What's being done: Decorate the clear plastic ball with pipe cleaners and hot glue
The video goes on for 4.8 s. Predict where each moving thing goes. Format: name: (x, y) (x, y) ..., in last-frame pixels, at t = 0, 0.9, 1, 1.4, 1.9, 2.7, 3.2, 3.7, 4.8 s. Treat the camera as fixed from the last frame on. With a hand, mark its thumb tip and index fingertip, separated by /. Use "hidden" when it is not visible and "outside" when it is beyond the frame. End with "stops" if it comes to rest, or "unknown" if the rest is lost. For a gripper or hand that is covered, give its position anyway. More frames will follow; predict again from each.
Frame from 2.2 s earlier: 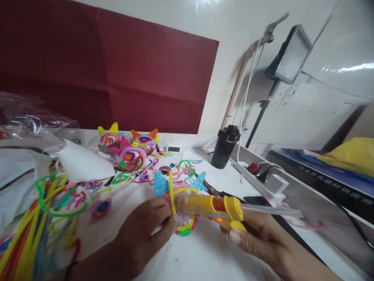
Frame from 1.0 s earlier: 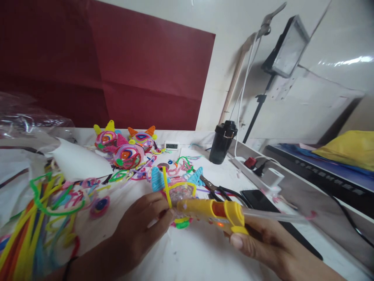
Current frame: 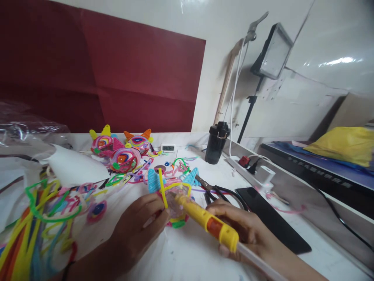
yellow hot glue gun: (210, 223) (208, 272) (208, 272) (202, 266) stops
right hand: (214, 247)/(204, 227) outside/(216, 272) outside/(218, 280) (192, 218)/(182, 211) (170, 196)/(168, 186) (170, 194)/(165, 180) (172, 193)/(165, 182) (174, 192)/(161, 180) (169, 183)/(164, 183)

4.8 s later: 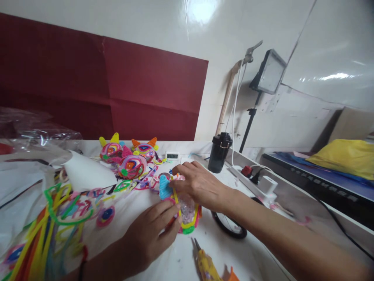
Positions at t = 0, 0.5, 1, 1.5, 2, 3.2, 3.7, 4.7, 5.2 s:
large black-handled scissors: (224, 218) (224, 218) (224, 218) (224, 218) (224, 218) (224, 218) (224, 218) (220, 201) (230, 208)
yellow pipe cleaner piece: (174, 190) (177, 196) (179, 196) hidden hidden hidden (180, 182) stops
left hand: (173, 226)/(180, 223) (175, 227)/(181, 225) (175, 228)/(181, 226) (175, 228)/(181, 226) (174, 228)/(182, 225) (169, 220)/(180, 217) (169, 220)/(180, 217) (169, 219)/(182, 212) (168, 222)/(180, 213)
right hand: (177, 189)/(172, 189) (175, 190)/(175, 190) (175, 191)/(181, 191) (174, 195)/(181, 195) (173, 193)/(179, 197) (174, 195)/(179, 196) (207, 187)/(206, 190) (238, 219)/(228, 206) unknown

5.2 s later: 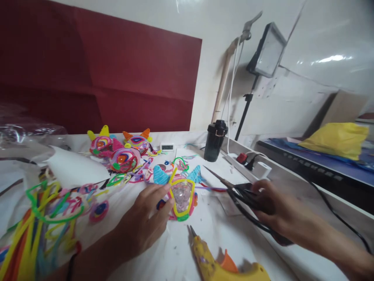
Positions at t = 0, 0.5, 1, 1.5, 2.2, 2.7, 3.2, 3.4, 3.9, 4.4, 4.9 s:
large black-handled scissors: (223, 195) (238, 206) (223, 197) (216, 194) (215, 192) (223, 187) (233, 207) (222, 204) (232, 207) (226, 215) (226, 215)
yellow pipe cleaner piece: (173, 176) (173, 176) (175, 177) (175, 177) (175, 179) (190, 179) (207, 180) (207, 180) (207, 180) (207, 180) (205, 175)

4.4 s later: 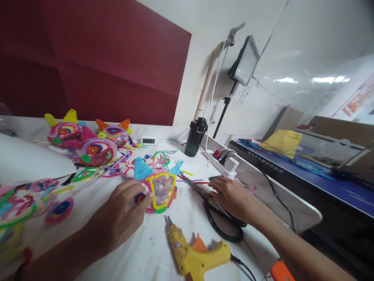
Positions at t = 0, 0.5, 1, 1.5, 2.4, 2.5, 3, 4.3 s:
yellow pipe cleaner piece: (188, 173) (185, 168) (182, 163) (166, 171) (163, 175) (163, 176) (162, 176) hidden
right hand: (213, 192)/(208, 190) (185, 175)/(186, 171) (184, 172)/(185, 172) (159, 183)/(162, 179) (157, 179)/(154, 182) (157, 179)/(154, 183) (155, 180)/(152, 185) (158, 182)/(157, 184)

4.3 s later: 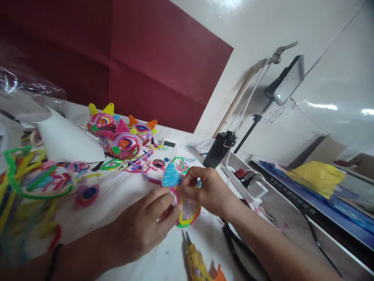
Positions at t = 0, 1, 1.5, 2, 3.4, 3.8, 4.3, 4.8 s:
clear plastic ball with blue ears: (185, 205) (185, 203) (185, 203) (183, 196) (186, 189) (181, 184) (177, 181) (180, 198)
right hand: (185, 189)/(185, 192) (179, 192)/(179, 194) (179, 189)/(177, 191) (192, 185)/(187, 180) (187, 204)/(184, 175) (191, 204)/(186, 158) unknown

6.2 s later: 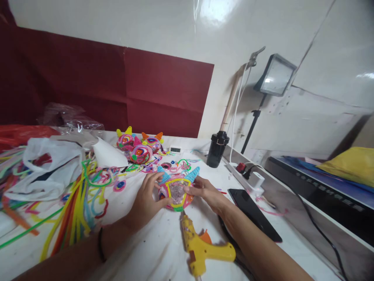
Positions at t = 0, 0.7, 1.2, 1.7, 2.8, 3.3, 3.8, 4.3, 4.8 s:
clear plastic ball with blue ears: (176, 191) (177, 193) (176, 193) (168, 184) (161, 182) stops
left hand: (170, 195)/(163, 174) (174, 201)/(168, 180) (173, 201)/(168, 179) (167, 188)/(162, 172) (159, 182)/(154, 173) (160, 183)/(153, 171) (159, 184)/(153, 172) (159, 190)/(151, 172) (157, 188)/(150, 174)
right hand: (185, 189)/(181, 180) (189, 184)/(182, 180) (188, 189)/(185, 180) (178, 180)/(181, 176) unknown

